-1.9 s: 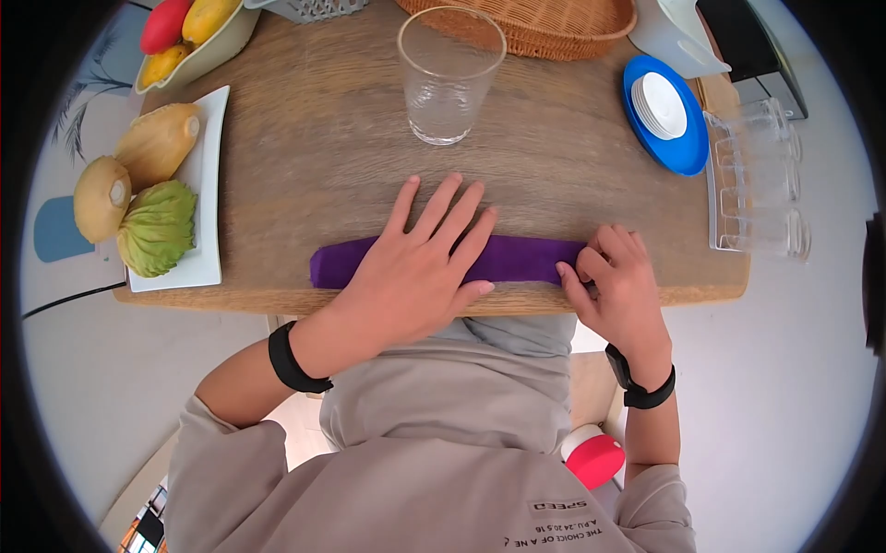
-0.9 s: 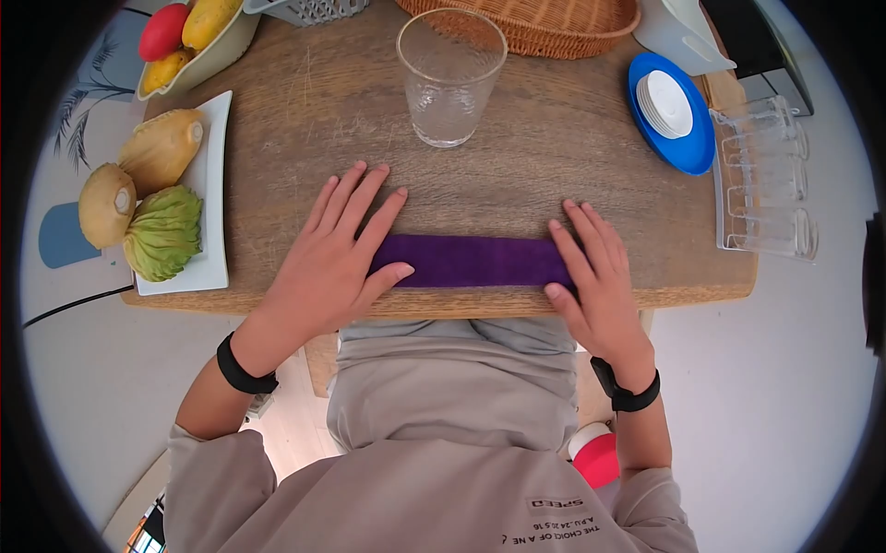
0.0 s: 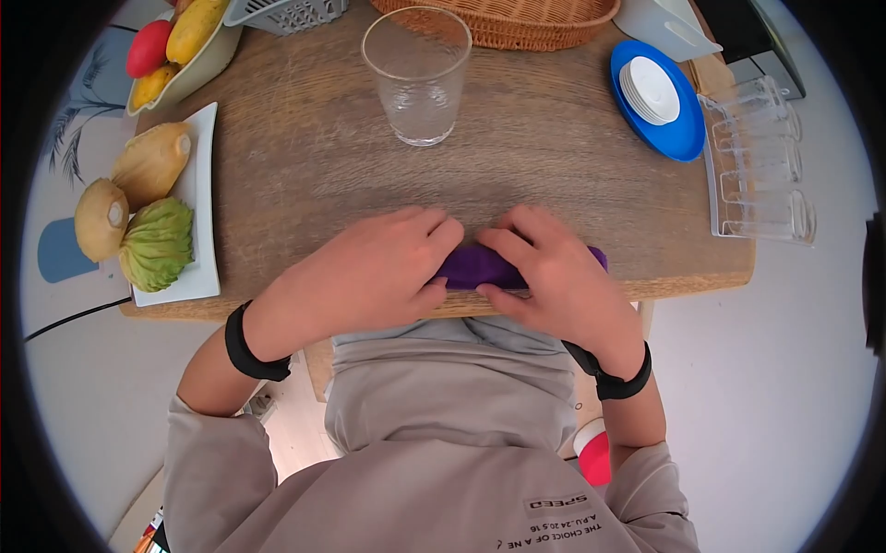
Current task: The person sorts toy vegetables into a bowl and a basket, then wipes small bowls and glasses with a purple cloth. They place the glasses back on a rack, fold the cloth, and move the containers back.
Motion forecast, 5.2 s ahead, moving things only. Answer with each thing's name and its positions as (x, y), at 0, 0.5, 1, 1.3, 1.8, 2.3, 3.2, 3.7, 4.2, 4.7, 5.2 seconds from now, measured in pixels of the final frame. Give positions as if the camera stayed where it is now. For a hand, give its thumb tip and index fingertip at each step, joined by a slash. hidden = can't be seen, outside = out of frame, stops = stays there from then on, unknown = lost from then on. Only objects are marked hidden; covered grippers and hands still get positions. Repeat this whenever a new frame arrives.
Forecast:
purple cloth: (468, 267) (467, 265) (466, 290) (458, 382) (483, 270) (474, 297) (458, 268) (450, 265) (595, 236) (575, 68) outside
left hand: (437, 283)/(432, 253) (429, 289)/(443, 248) (419, 311)/(422, 286) (399, 402)/(406, 379) (428, 329)/(451, 231) (458, 355)/(490, 268) (416, 284)/(456, 220) (418, 286)/(442, 248) (531, 280)/(606, 251) (450, 55)/outside (339, 103)/(361, 13)
right hand: (496, 283)/(490, 244) (500, 288)/(508, 255) (494, 317)/(487, 277) (499, 411)/(477, 373) (504, 349)/(497, 296) (489, 361)/(479, 312) (492, 258)/(493, 220) (490, 262)/(501, 233) (535, 253)/(550, 191) (594, 171)/(655, 33) (523, 1)/outside

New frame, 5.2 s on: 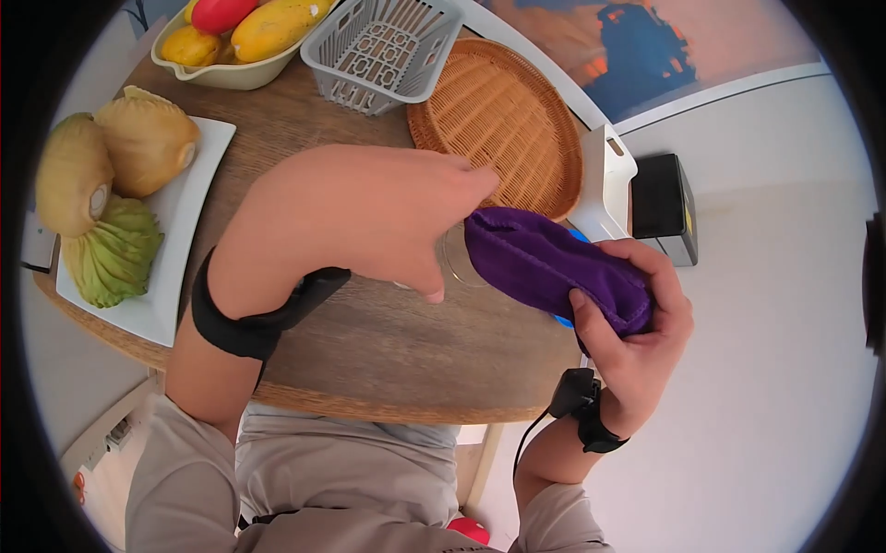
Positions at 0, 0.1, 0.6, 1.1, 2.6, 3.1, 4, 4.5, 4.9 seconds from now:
purple cloth: (556, 270) (544, 269) (504, 248) (489, 247) (453, 245) (527, 250) (597, 274) (621, 313) (588, 396)
clear gold-rimmed glass: (454, 256) (442, 258) (420, 262) (430, 262) (440, 254) (437, 250) hidden hidden (461, 257)
left hand: (424, 277)/(461, 199) (423, 279)/(448, 209) (440, 269)/(437, 225) (434, 272)/(449, 221) (432, 275)/(465, 219) (436, 275)/(472, 217) (570, 286)/(630, 187) (568, 365)/(626, 243) (573, 410)/(616, 355)
right hand: (577, 298)/(606, 251) (568, 294)/(587, 248) (504, 263)/(508, 218) (482, 277)/(494, 201) (462, 267)/(471, 256) (563, 291)/(598, 255) (655, 319)/(694, 273) (666, 344)/(697, 338) (623, 370)/(640, 373)

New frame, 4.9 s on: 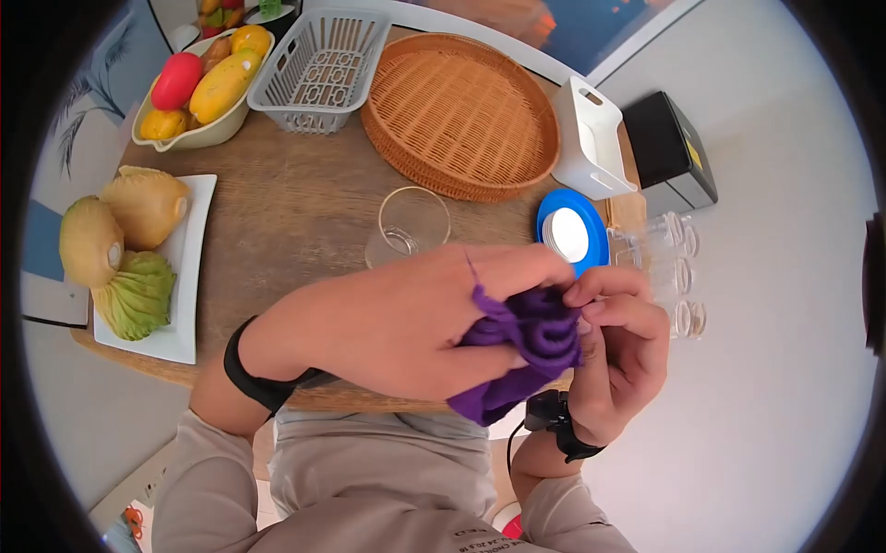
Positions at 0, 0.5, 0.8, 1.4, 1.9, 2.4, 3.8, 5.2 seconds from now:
purple cloth: (526, 346) (404, 331) (421, 276) (415, 302) (434, 336) (439, 359) (413, 282) (416, 309)
clear gold-rimmed glass: (407, 232) (407, 232) (407, 232) (407, 232) (407, 232) (407, 232) (404, 251) (374, 238)
left hand: (512, 364)/(559, 294) (296, 307)/(306, 286) (283, 237)/(295, 223) (300, 323)/(314, 278) (291, 367)/(287, 338) (256, 381)/(255, 362) (355, 221)/(402, 209) (402, 241)/(375, 195)
right hand: (573, 311)/(584, 309) (540, 339)/(516, 326) (551, 281)/(541, 258) (531, 295)/(548, 277) (556, 329)/(580, 308) (578, 347)/(602, 350) (417, 279)/(419, 221) (437, 295)/(451, 265)

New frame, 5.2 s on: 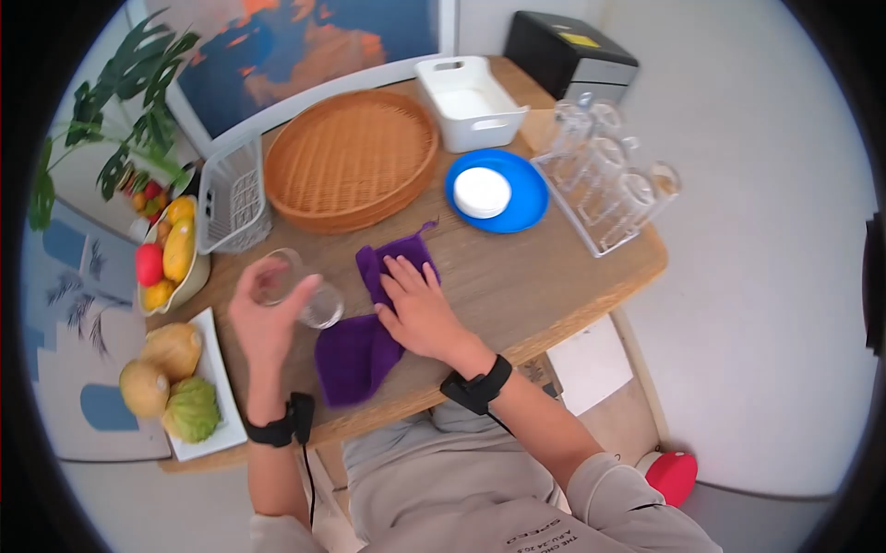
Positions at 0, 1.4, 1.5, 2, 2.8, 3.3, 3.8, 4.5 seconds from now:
purple cloth: (371, 325) (387, 300) (387, 300) (387, 300) (387, 300) (387, 300) (423, 324) (442, 331)
clear gold-rimmed glass: (298, 290) (622, 149) stops
clear gold-rimmed glass: (598, 127) (598, 127) (598, 127) (598, 127) (639, 49) (291, 310) (292, 309) (295, 298)
left hand: (308, 282)/(281, 264) (290, 382)/(279, 332) (284, 396)/(270, 348) (281, 417)/(250, 362) (333, 388)/(333, 345) (270, 329)/(268, 289) (309, 329)/(271, 294) (402, 339)/(401, 320)
right hand: (380, 306)/(385, 277) (632, 144)/(644, 125) (633, 148)/(640, 131) (635, 138)/(635, 110) (669, 70)/(659, 21) (359, 348)/(349, 283) (443, 357)/(435, 343) (471, 308)/(464, 283)

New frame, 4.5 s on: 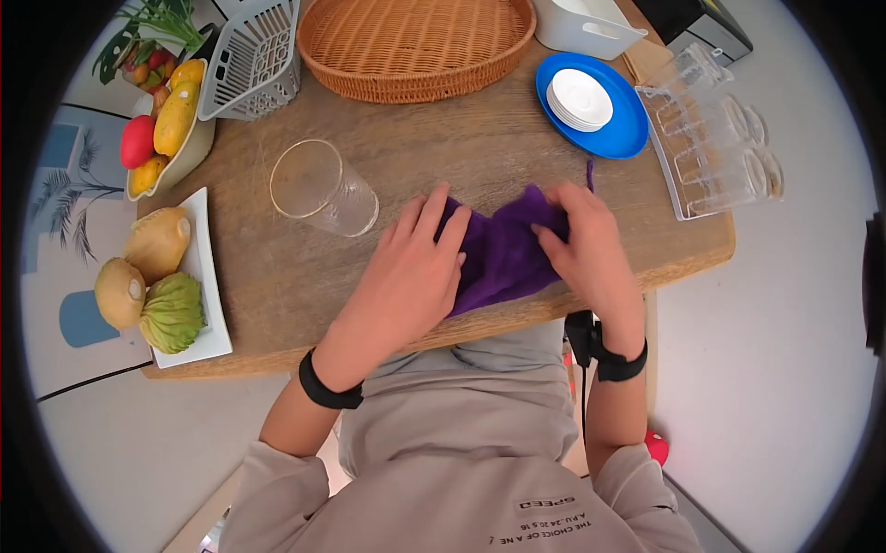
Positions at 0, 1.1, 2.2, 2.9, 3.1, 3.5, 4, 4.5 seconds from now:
purple cloth: (498, 253) (391, 294) (316, 217) (369, 273) (374, 280) (362, 290) (340, 197) (343, 203)
clear gold-rimmed glass: (325, 189) (325, 189) (325, 189) (325, 189) (325, 189) (325, 189) (325, 189) (307, 174)
left hand: (451, 257)/(456, 231) (260, 322)/(257, 309) (155, 308)/(170, 298) (270, 281)/(252, 238) (279, 283)/(268, 251) (238, 316)/(237, 299) (226, 192)/(229, 185) (253, 174)/(302, 139)
right hand: (547, 236)/(547, 203) (516, 276)/(515, 260) (504, 121)/(493, 112) (433, 227)/(437, 198) (435, 236)/(423, 212) (488, 257)/(478, 241) (395, 98)/(387, 78) (365, 122)/(324, 126)

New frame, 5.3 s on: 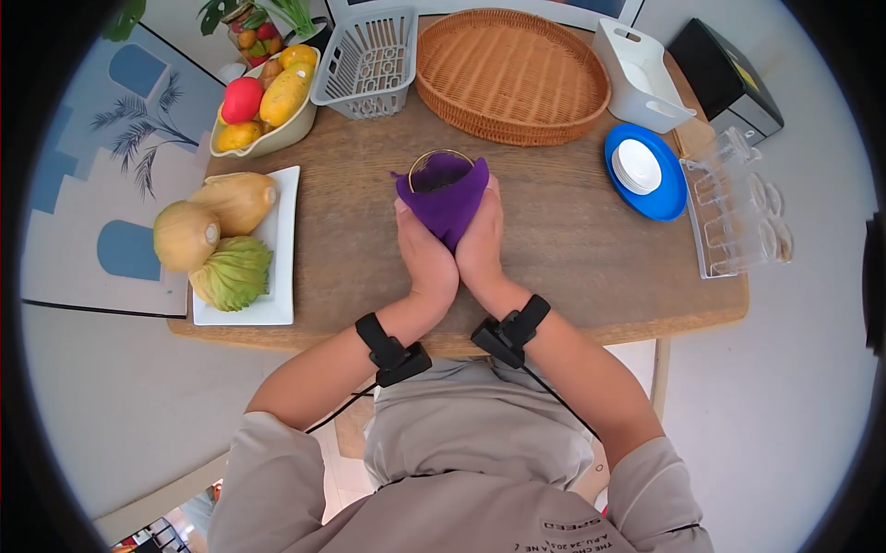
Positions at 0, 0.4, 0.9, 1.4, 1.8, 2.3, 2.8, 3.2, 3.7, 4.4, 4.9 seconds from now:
purple cloth: (446, 210) (452, 227) (476, 268) (489, 290) (490, 301) (491, 314) (483, 313) (492, 307) (507, 285) (497, 252) (496, 264)
clear gold-rimmed glass: (443, 187) (446, 192) (447, 201) (447, 201) (447, 201) (447, 201) (444, 166) (440, 134) stops
left hand: (399, 201)/(430, 184) (405, 213)/(413, 188) (391, 290)/(381, 255) (455, 360)/(453, 315) (428, 309)/(408, 266) (412, 300)/(394, 277) (459, 202)/(428, 157) (449, 240)/(440, 201) (403, 251)/(399, 237) (370, 203)/(376, 192) (406, 324)/(408, 316)
right hand: (489, 179)/(457, 168) (501, 189)/(465, 183) (526, 294)/(542, 250) (559, 339)/(562, 323) (569, 300)/(568, 272) (577, 306)/(582, 294) (579, 301)/(583, 285) (575, 288)/(579, 269) (622, 245)/(628, 225) (632, 207)/(630, 196) (608, 304)/(608, 296)

